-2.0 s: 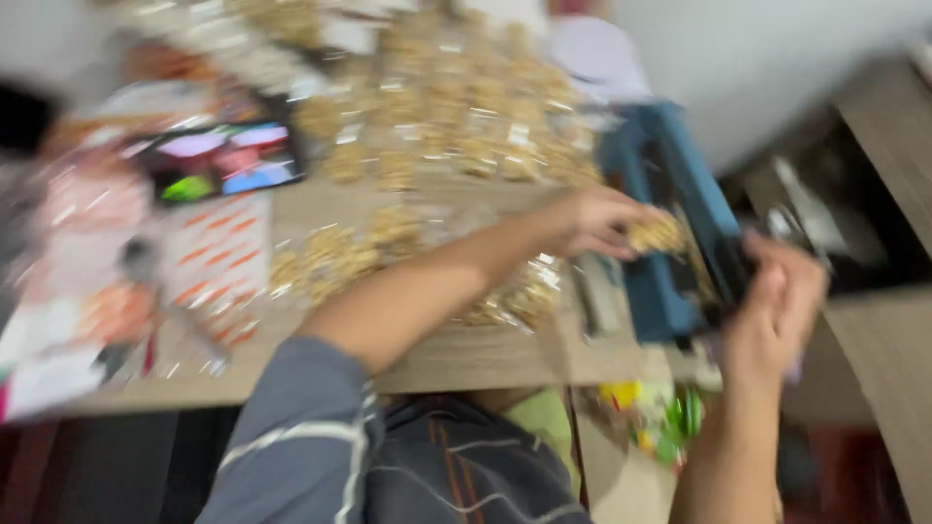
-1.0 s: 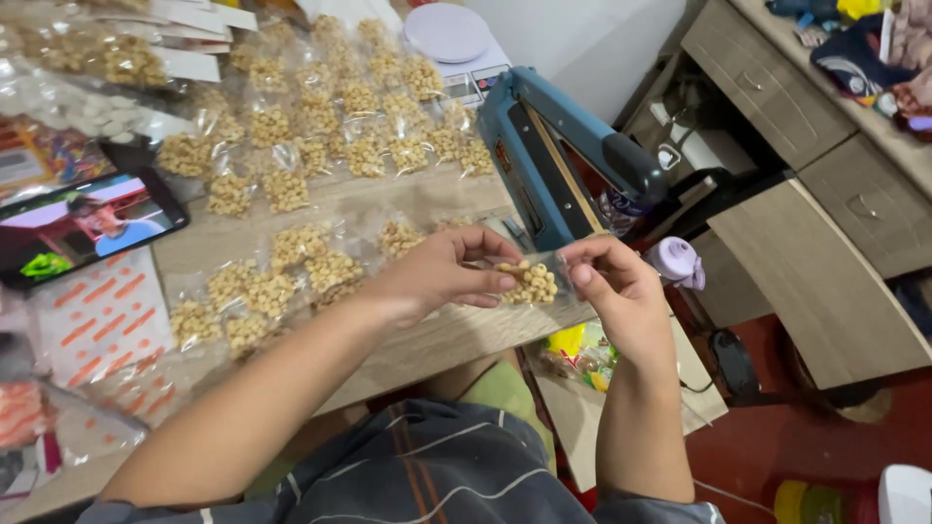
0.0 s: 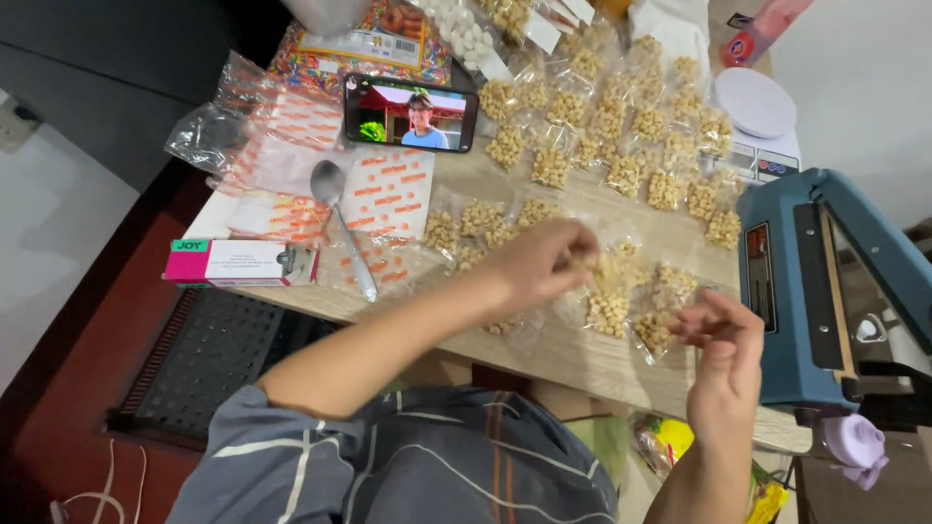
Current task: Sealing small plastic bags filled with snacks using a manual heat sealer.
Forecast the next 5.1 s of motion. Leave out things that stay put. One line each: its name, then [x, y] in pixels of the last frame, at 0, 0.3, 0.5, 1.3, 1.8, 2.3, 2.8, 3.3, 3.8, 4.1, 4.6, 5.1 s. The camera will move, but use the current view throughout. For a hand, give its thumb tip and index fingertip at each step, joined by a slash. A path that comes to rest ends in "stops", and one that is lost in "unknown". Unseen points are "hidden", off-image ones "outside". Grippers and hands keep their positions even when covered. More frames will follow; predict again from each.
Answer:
blue heat sealer: [815, 288] [815, 288] [815, 288] [815, 288] [815, 288] [815, 288] [815, 288] [815, 288] [815, 288] [815, 288] [815, 288] [843, 294]
small clear bag of nuts: [617, 266] [648, 265] stops
small clear bag of nuts: [587, 150] [587, 150] [587, 150] [583, 155] [682, 207] [719, 274] [725, 278] [733, 283] [760, 285] [757, 293] [782, 314] [800, 294]
left hand: [597, 277]/[599, 264] [586, 248]/[576, 224] [594, 260]/[576, 268] [607, 325]/[596, 311] [652, 212]/[666, 206] [714, 279]/[723, 260] [712, 283]/[723, 253] [721, 280]/[732, 253] [754, 286]/[768, 259] [750, 294]/[758, 269] [793, 312]/[782, 295] [830, 297]/[806, 281]
right hand: [721, 343]/[704, 302] [707, 335]/[688, 315] [711, 310]/[704, 330] [572, 145]/[578, 139] [741, 181]/[754, 181] [804, 263]/[816, 254] [797, 249]/[801, 258] [805, 242]/[815, 261] [859, 262]/[839, 268] outside outside outside

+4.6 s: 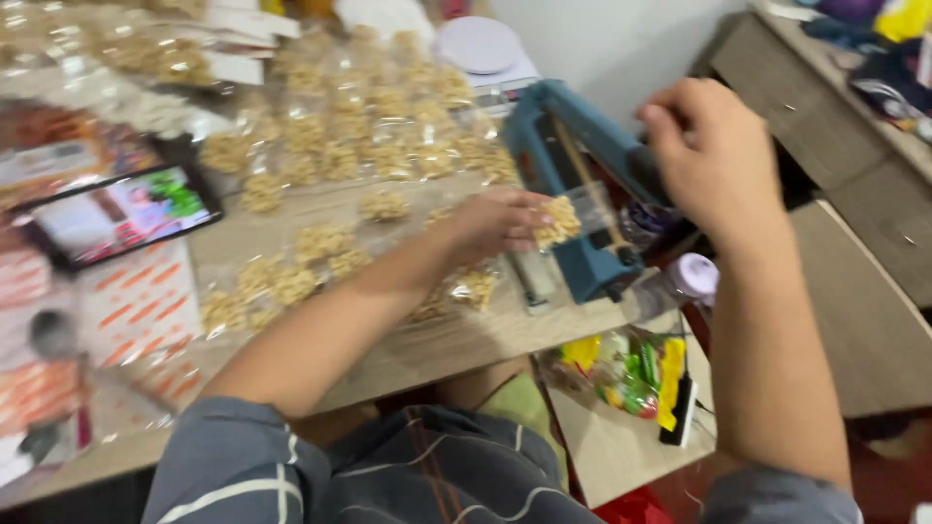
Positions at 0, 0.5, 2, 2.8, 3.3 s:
small clear bag of nuts: [558, 220] [562, 196] [557, 202] outside outside
left hand: [549, 218]/[549, 204] [568, 191]/[560, 183] [556, 192]/[555, 182] outside outside
right hand: [648, 114]/[647, 116] [633, 139]/[619, 126] [833, 163]/[841, 96] outside unknown

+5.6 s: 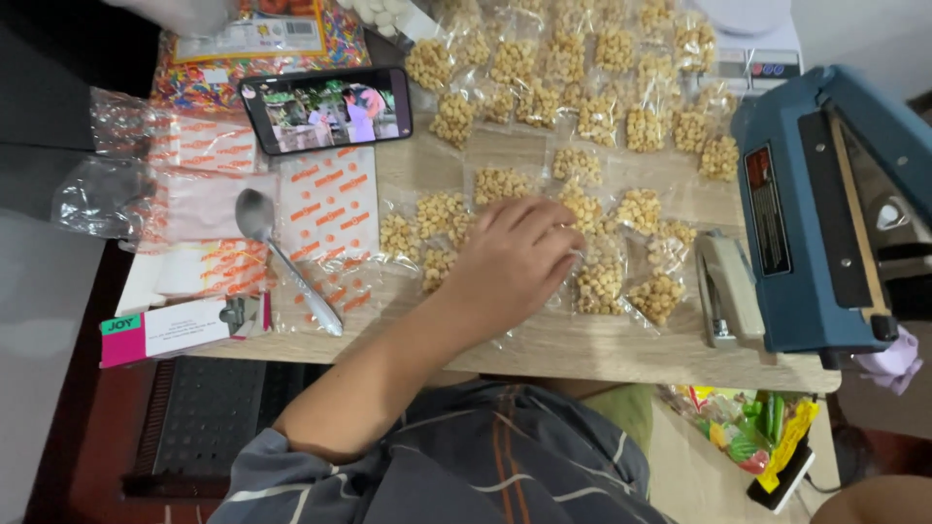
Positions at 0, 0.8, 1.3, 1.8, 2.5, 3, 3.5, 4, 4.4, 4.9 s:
blue heat sealer: [823, 211] [823, 211] [823, 211] [823, 211] [823, 211] [823, 211] [850, 222] [816, 216] [819, 213] [844, 229]
small clear bag of nuts: [695, 47] [695, 47] [661, 22] [724, 62] [798, 287] [803, 237] [814, 220] [793, 219] [794, 221] [781, 224]
left hand: [579, 258]/[577, 244] [573, 262]/[569, 264] [564, 257]/[570, 256] [610, 270]/[608, 236] [795, 281]/[795, 249] [829, 241]/[815, 231] [844, 220]/[806, 205] [819, 221]/[815, 213] [820, 213]/[808, 211] [796, 224]/[785, 207]
right hand: [806, 60]/[767, 34] [688, 42]/[679, 18] [654, 26]/[665, 24] [771, 13]/[787, 33] [895, 272]/outside outside outside outside [928, 262]/[913, 218] outside

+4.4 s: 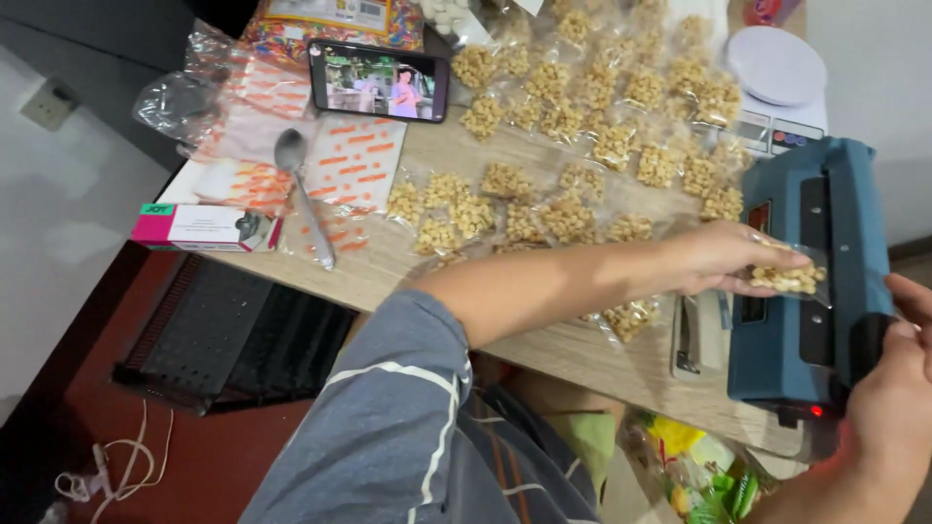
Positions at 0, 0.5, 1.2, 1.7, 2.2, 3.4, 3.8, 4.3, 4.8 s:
small clear bag of nuts: [786, 274] [773, 274] [688, 327] [530, 316] [578, 280] [606, 257] stops
small clear bag of nuts: [657, 166] [657, 166] [657, 166] [657, 166] [657, 166] [659, 191] [618, 362] [708, 387] [771, 302]
left hand: [808, 265]/[803, 267] [785, 274]/[780, 258] [679, 338]/[693, 297] [500, 327]/[511, 294] [422, 274]/[428, 259] [454, 275]/[459, 251] [605, 362]/[630, 342] [702, 390]/[724, 360] [773, 312]/[775, 293]
right hand: [901, 327]/[894, 282] outside [888, 412]/[817, 344] [563, 316]/[570, 323] [597, 264]/[598, 265] [707, 169]/[732, 173] [679, 360]/[700, 366] [779, 394]/[835, 374] outside

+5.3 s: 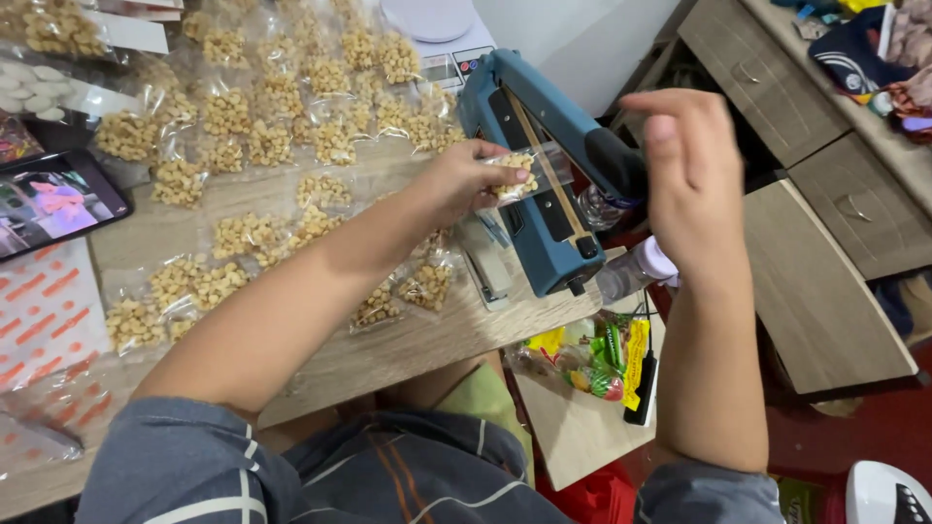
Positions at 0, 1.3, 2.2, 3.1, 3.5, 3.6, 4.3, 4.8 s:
small clear bag of nuts: [511, 175] [514, 173] [413, 322] [290, 292] stops
small clear bag of nuts: [333, 143] [333, 143] [333, 143] [333, 143] [336, 142] [332, 123] [457, 312] [507, 214]
left hand: [526, 178]/[511, 159] [519, 165]/[506, 161] [398, 352]/[386, 310] [118, 337]/[111, 323] [108, 348]/[116, 340] [98, 348]/[111, 341] [449, 311]/[455, 283] [515, 199]/[511, 200]
right hand: [661, 120]/[632, 109] [633, 168]/[612, 131] [436, 329]/[440, 308] [294, 80]/[286, 69] [315, 104]/[321, 91] [315, 94]/[322, 92] [483, 293]/[495, 284] [705, 240]/[686, 238]

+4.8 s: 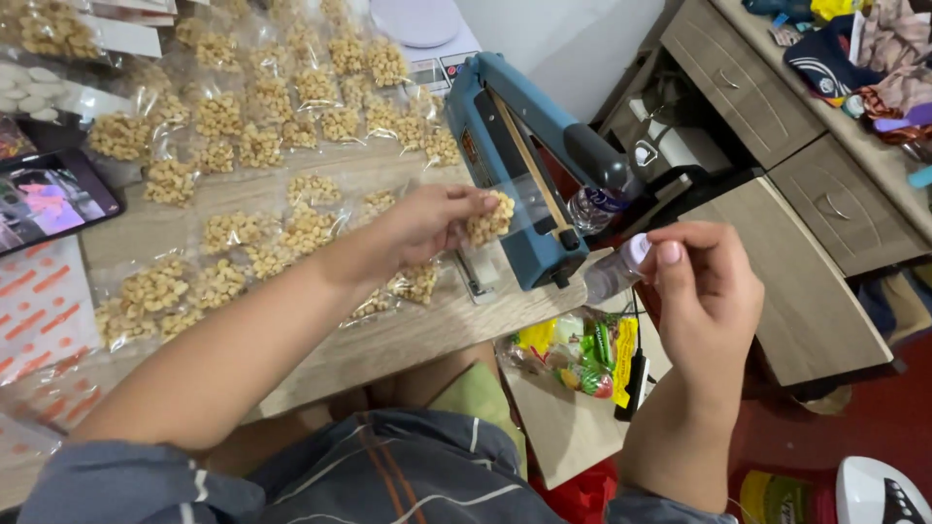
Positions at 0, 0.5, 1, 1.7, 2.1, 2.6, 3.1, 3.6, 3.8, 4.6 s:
small clear bag of nuts: [491, 217] [501, 184] [502, 182] [500, 180] [494, 189] [355, 366] [243, 297] [217, 307] [219, 312] hidden
left hand: [497, 202]/[494, 203] [511, 166]/[502, 167] [506, 158]/[492, 167] [504, 161]/[493, 164] [487, 194]/[492, 182] [326, 397]/[324, 360] [89, 437]/[106, 437] [48, 440]/[76, 442] [83, 411]/[70, 395] [190, 359]/[175, 330]
right hand: [672, 236]/[656, 234] [613, 112]/[596, 105] [588, 183]/[564, 161] [599, 175]/[608, 120] [695, 253]/[705, 187] [382, 367]/[388, 360] [242, 271]/[236, 265] [196, 303]/[214, 285] [222, 269]/[242, 269] [175, 63]/[207, 56]

